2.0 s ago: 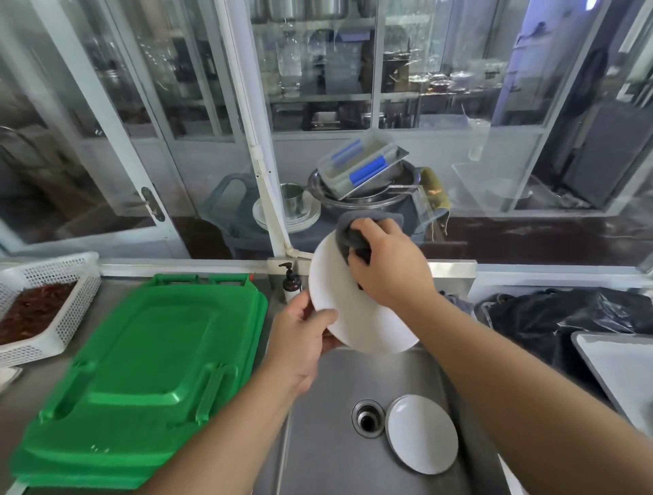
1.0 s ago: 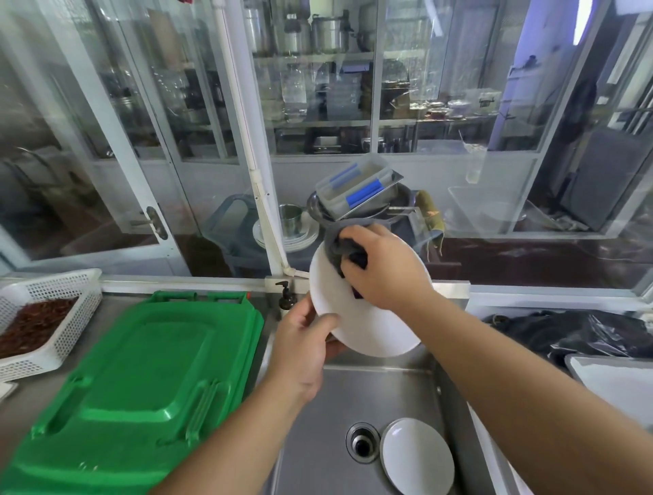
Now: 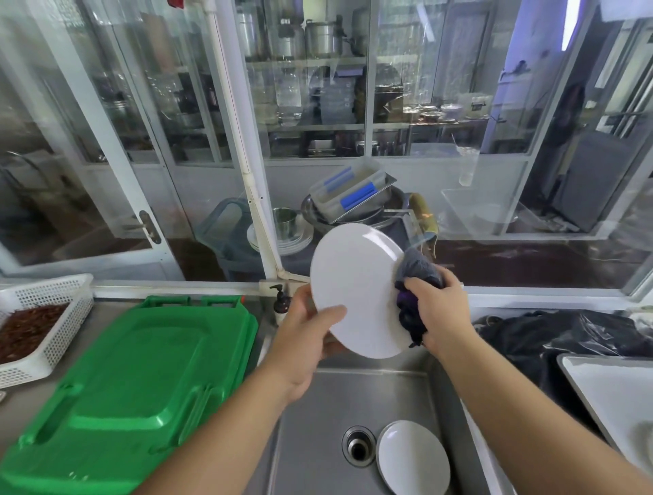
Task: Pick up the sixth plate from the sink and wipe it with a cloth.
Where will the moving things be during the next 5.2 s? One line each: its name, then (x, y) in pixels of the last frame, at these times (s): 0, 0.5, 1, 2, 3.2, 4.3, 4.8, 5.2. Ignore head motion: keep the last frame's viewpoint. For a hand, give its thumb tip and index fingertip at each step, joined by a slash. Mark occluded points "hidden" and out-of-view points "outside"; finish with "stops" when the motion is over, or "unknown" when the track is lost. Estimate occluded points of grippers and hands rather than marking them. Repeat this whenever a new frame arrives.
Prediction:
white round plate: (363, 291) (371, 300) (354, 284) (360, 266) (365, 288) (343, 269) (347, 264) (361, 280)
dark gray cloth: (414, 289) (418, 262) (402, 308) (417, 274) (414, 269) (399, 257) (403, 304) (429, 271)
left hand: (347, 311)/(333, 287) (331, 301)/(337, 282) (341, 309)/(323, 275) (336, 300)/(334, 268) (327, 303)/(330, 261) (312, 296)/(301, 248) (337, 316)/(318, 263) (317, 280)/(324, 254)
right hand: (406, 280)/(417, 265) (402, 252)/(417, 230) (395, 293)/(408, 285) (406, 261)/(423, 252) (406, 272)/(423, 245) (396, 257)/(399, 243) (394, 287)/(401, 279) (417, 268)/(429, 243)

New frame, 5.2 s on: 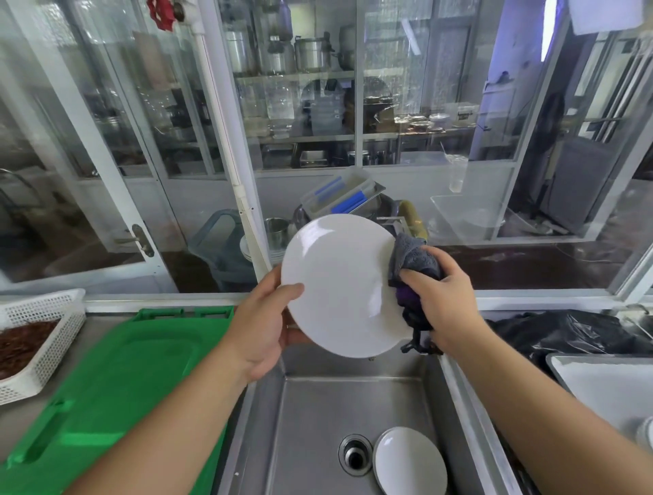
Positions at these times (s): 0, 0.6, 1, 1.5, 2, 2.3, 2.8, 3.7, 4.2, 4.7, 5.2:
white round plate: (346, 285) (349, 276) (345, 282) (342, 276) (351, 288) (368, 295) (373, 308) (369, 313) (362, 326) (364, 352) (342, 292)
dark gray cloth: (411, 275) (393, 314) (411, 281) (387, 303) (366, 288) (401, 307) (423, 346) (427, 359) (406, 281) (328, 272) (400, 298)
left hand: (303, 286)/(309, 260) (343, 329)/(317, 279) (310, 300)/(313, 275) (323, 314)/(313, 270) (333, 331)/(337, 267) (335, 343)/(364, 283) (352, 361)/(384, 317) (332, 322)/(333, 309) (335, 338)/(339, 325) (346, 342)/(354, 331) (328, 313)/(329, 294)
right hand: (400, 271)/(410, 248) (386, 302)/(396, 293) (400, 279)/(413, 255) (370, 310)/(387, 300) (368, 263)/(360, 259) (383, 253)/(369, 274) (412, 304)/(391, 297) (420, 303)/(399, 305) (404, 262)/(396, 257) (326, 290)/(319, 269) (396, 273)/(393, 275)

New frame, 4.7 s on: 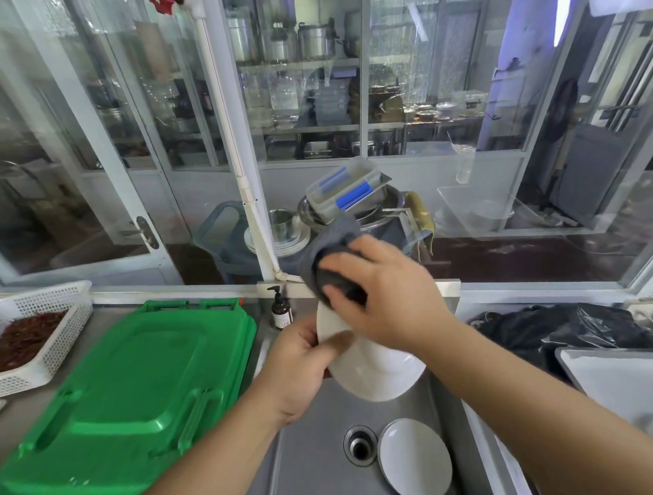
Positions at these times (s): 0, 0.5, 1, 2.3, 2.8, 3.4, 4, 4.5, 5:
white round plate: (371, 347) (348, 286) (369, 315) (360, 305) (346, 273) (358, 281) (343, 283) (337, 286) (346, 290)
dark gray cloth: (335, 264) (407, 291) (419, 275) (418, 269) (402, 313) (425, 280) (407, 301) (392, 288) (373, 253)
left hand: (352, 336)/(361, 325) (335, 307)/(335, 288) (337, 289)/(348, 276) (317, 282)/(328, 270) (329, 288)/(323, 262) (320, 289)/(330, 269) (333, 292)/(312, 257) (314, 282)/(313, 264) (322, 295)/(326, 277)
right hand: (332, 284)/(325, 262) (404, 266)/(400, 267) (407, 255)/(405, 248) (408, 243)/(409, 232) (402, 287)/(397, 283) (419, 251)/(421, 248) (404, 275)/(405, 269) (381, 295)/(387, 278) (364, 264)/(362, 240)

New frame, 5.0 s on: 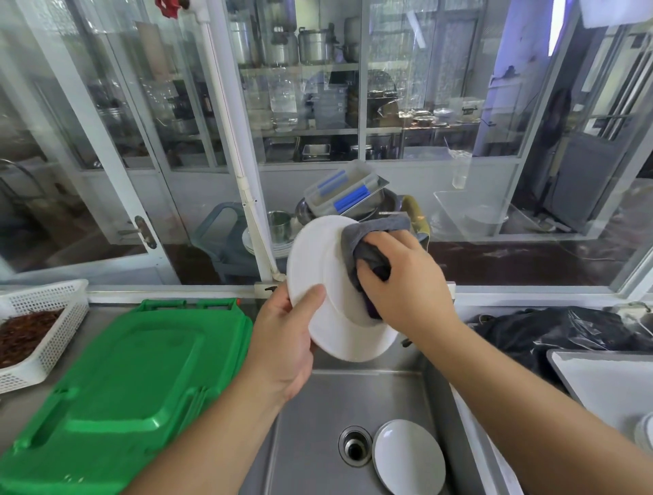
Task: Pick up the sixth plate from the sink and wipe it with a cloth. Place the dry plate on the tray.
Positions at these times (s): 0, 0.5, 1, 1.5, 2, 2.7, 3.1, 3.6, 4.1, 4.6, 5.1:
white round plate: (344, 288) (322, 275) (340, 289) (377, 279) (414, 296) (428, 328) (472, 383) outside outside outside outside
dark gray cloth: (370, 252) (361, 311) (389, 272) (408, 311) (468, 356) (490, 398) (534, 484) outside hidden outside outside
left hand: (321, 292)/(325, 274) (302, 281)/(305, 261) (330, 295)/(330, 275) (365, 315)/(377, 291) (404, 340)/(447, 310) (360, 290)/(373, 293) (402, 345)/(417, 344) (591, 437)/(618, 440) outside outside outside
right hand: (362, 263)/(360, 240) (353, 317)/(348, 301) (386, 258)/(382, 250) (406, 273)/(386, 287) (481, 278)/(424, 284) (507, 317)/(445, 305) (549, 395)/(492, 384) outside unknown

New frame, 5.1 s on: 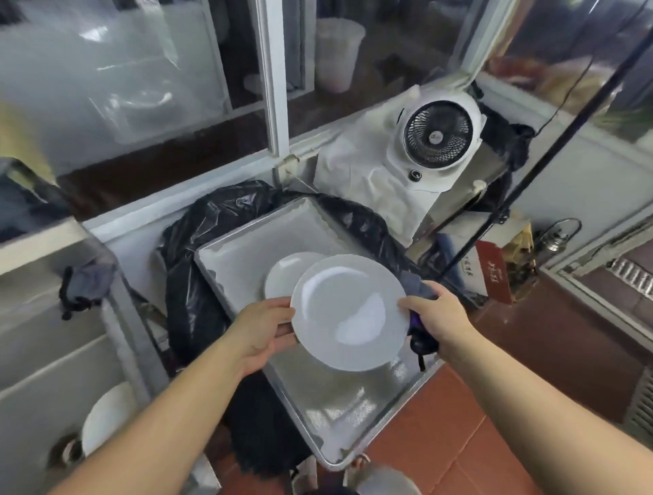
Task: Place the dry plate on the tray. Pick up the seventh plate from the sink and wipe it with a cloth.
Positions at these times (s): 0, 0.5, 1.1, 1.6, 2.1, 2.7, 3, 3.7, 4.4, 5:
white round plate: (350, 312) (315, 286) (309, 290) (306, 293) (303, 289) (303, 289) (303, 289) (303, 289) hidden hidden
dark gray cloth: (420, 314) (361, 262) (347, 260) (343, 260) (354, 261) (350, 261) (310, 298) outside outside outside
left hand: (297, 317)/(306, 304) (279, 300)/(282, 287) (275, 304)/(272, 296) (268, 306)/(263, 301) (265, 307)/(262, 302) (257, 345)/(255, 348) (225, 415)/(219, 419) outside outside outside
right hand: (399, 303)/(409, 287) (351, 265)/(351, 254) (343, 265)/(338, 251) (343, 266)/(338, 259) (345, 261)/(345, 253) (348, 265)/(340, 255) (314, 304)/(302, 297) outside outside outside/(16, 493)

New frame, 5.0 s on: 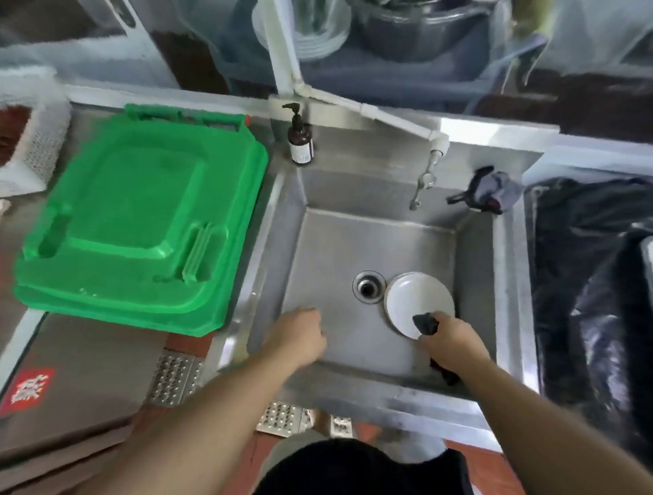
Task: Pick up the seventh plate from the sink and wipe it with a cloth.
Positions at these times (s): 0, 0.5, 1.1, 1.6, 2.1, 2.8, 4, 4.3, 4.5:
dark gray cloth: (428, 329) (446, 329) (442, 319) (447, 317) (452, 322) (448, 321) (422, 196) (404, 55) outside
white round plate: (419, 304) (419, 304) (419, 304) (422, 303) (419, 302) (385, 296) (452, 218) (448, 191) (395, 126)
left hand: (319, 332)/(314, 326) (363, 318)/(359, 315) (385, 304)/(381, 302) (383, 305)/(385, 307) (384, 304)/(391, 301) (362, 300)/(365, 293) (378, 253)/(387, 195) (350, 231)/(363, 163) (312, 186)/(307, 109)
right hand: (426, 336)/(424, 319) (442, 331)/(445, 329) (437, 322)/(444, 316) (440, 320)/(445, 319) (447, 325)/(451, 325) (441, 321)/(447, 314) (411, 254)/(399, 211) (393, 113)/(390, 61) (456, 5)/outside

